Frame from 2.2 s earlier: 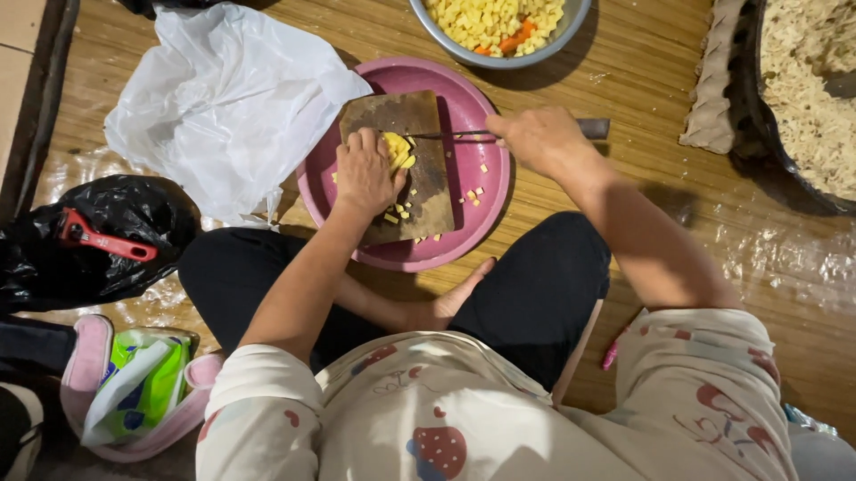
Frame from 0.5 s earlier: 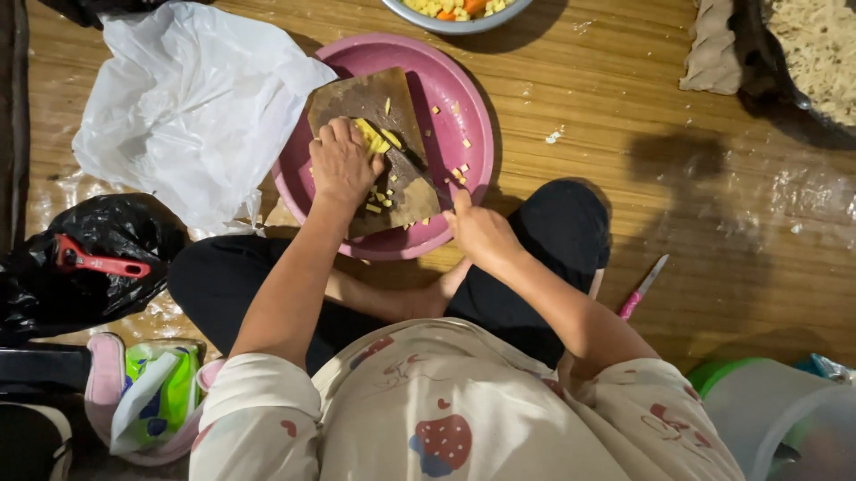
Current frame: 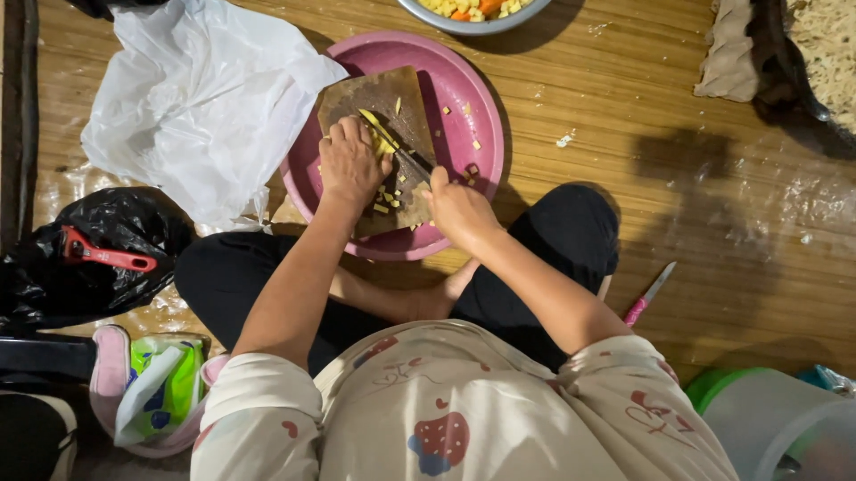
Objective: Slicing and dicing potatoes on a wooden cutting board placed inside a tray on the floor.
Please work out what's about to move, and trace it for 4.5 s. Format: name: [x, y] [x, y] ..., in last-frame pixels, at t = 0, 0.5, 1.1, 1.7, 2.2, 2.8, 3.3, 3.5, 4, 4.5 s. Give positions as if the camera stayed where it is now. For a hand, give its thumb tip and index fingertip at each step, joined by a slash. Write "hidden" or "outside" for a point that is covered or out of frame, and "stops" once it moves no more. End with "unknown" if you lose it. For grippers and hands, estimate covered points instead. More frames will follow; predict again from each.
large dark kitchen knife: [417, 166] [427, 178] [416, 176] [419, 177] [414, 182] [401, 173] [415, 186] [407, 188] [397, 180] [416, 192]
left hand: [390, 155]/[353, 120] [387, 155]/[352, 120] [385, 161]/[351, 131] [382, 156]/[346, 123] [389, 169]/[346, 130] [380, 168]/[344, 131] [385, 171]/[341, 131] [382, 169]/[343, 136] [368, 167]/[339, 136] [378, 175]/[335, 138]
right hand: [424, 195]/[439, 188] [452, 224]/[468, 216] [424, 207]/[441, 198] [431, 211]/[445, 201] [424, 216]/[440, 208] [403, 198]/[422, 188] [434, 223]/[451, 217] [418, 219]/[435, 210] [403, 206]/[420, 197] [435, 231]/[453, 225]

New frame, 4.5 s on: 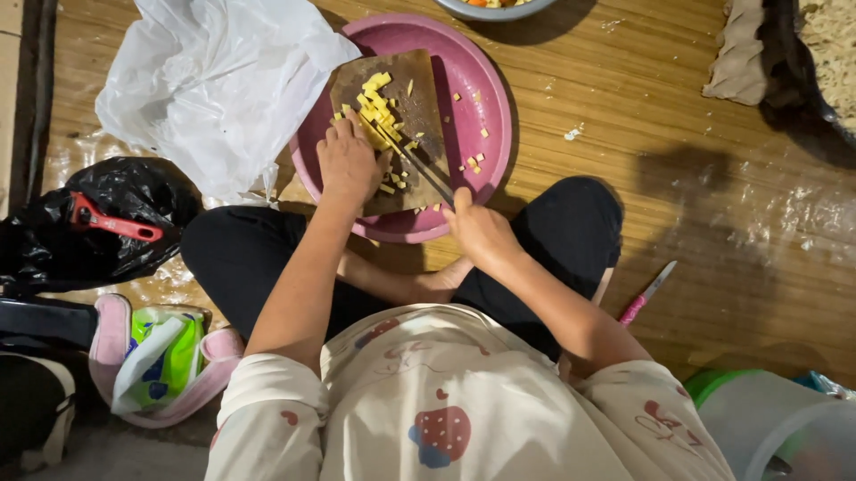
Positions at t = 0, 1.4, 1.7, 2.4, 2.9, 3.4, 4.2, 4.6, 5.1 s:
large dark kitchen knife: [428, 174] [421, 177] [413, 176] [426, 184] [408, 175] [422, 183] [448, 180] [464, 160] [468, 110]
wooden cutting board: [393, 132] [393, 132] [393, 132] [393, 132] [393, 132] [393, 132] [393, 132] [393, 132] [410, 110]
bunch of cut yellow potato pieces: [379, 118] [380, 120] [378, 119] [380, 120] [378, 121] [378, 120] [390, 126] [390, 126] [402, 101]
left hand: [389, 155]/[347, 113] [381, 160]/[348, 123] [368, 150]/[350, 123] [375, 151]/[351, 126] [355, 140]/[355, 136] [358, 140]/[353, 141] [363, 151]/[382, 132] [368, 156]/[359, 142] [366, 130]/[364, 132]
right hand: [445, 214]/[463, 209] [432, 211]/[450, 203] [421, 207]/[440, 194] [447, 225]/[466, 214] [416, 203]/[433, 198] [440, 221]/[457, 204] [481, 231]/[489, 213] [476, 200]/[485, 182] [473, 145]/[483, 128]

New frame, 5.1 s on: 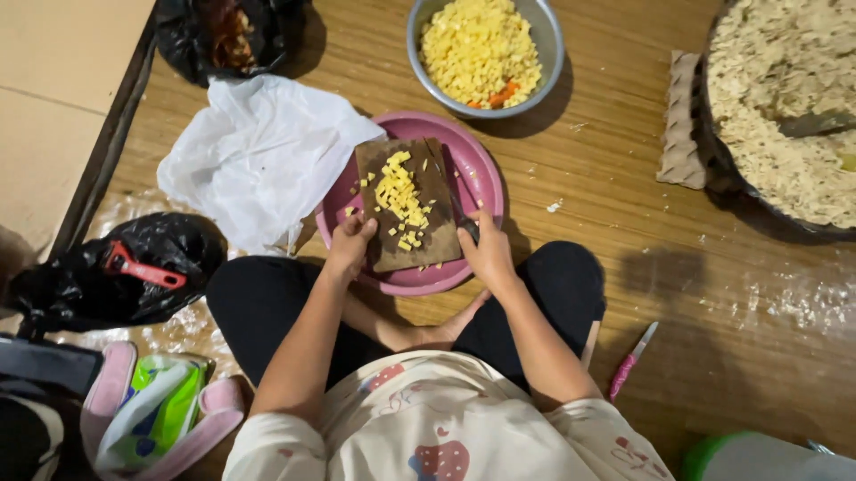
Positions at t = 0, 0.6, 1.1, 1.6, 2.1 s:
large dark kitchen knife: [455, 204] [508, 104] [473, 78] [487, 70] [489, 87]
wooden cutting board: [408, 204] [443, 45] [448, 19] [446, 15] [450, 12]
bunch of cut yellow potato pieces: [400, 196] [449, 35] [470, 23] [454, 38] [458, 35]
left hand: [372, 220]/[371, 222] [405, 34]/[402, 34] [416, 12]/[418, 13] [418, 9]/[419, 6] outside
right hand: [459, 232]/[468, 219] [509, 134]/[507, 129] [482, 94]/[479, 104] [495, 70]/[488, 75] [494, 101]/[491, 111]

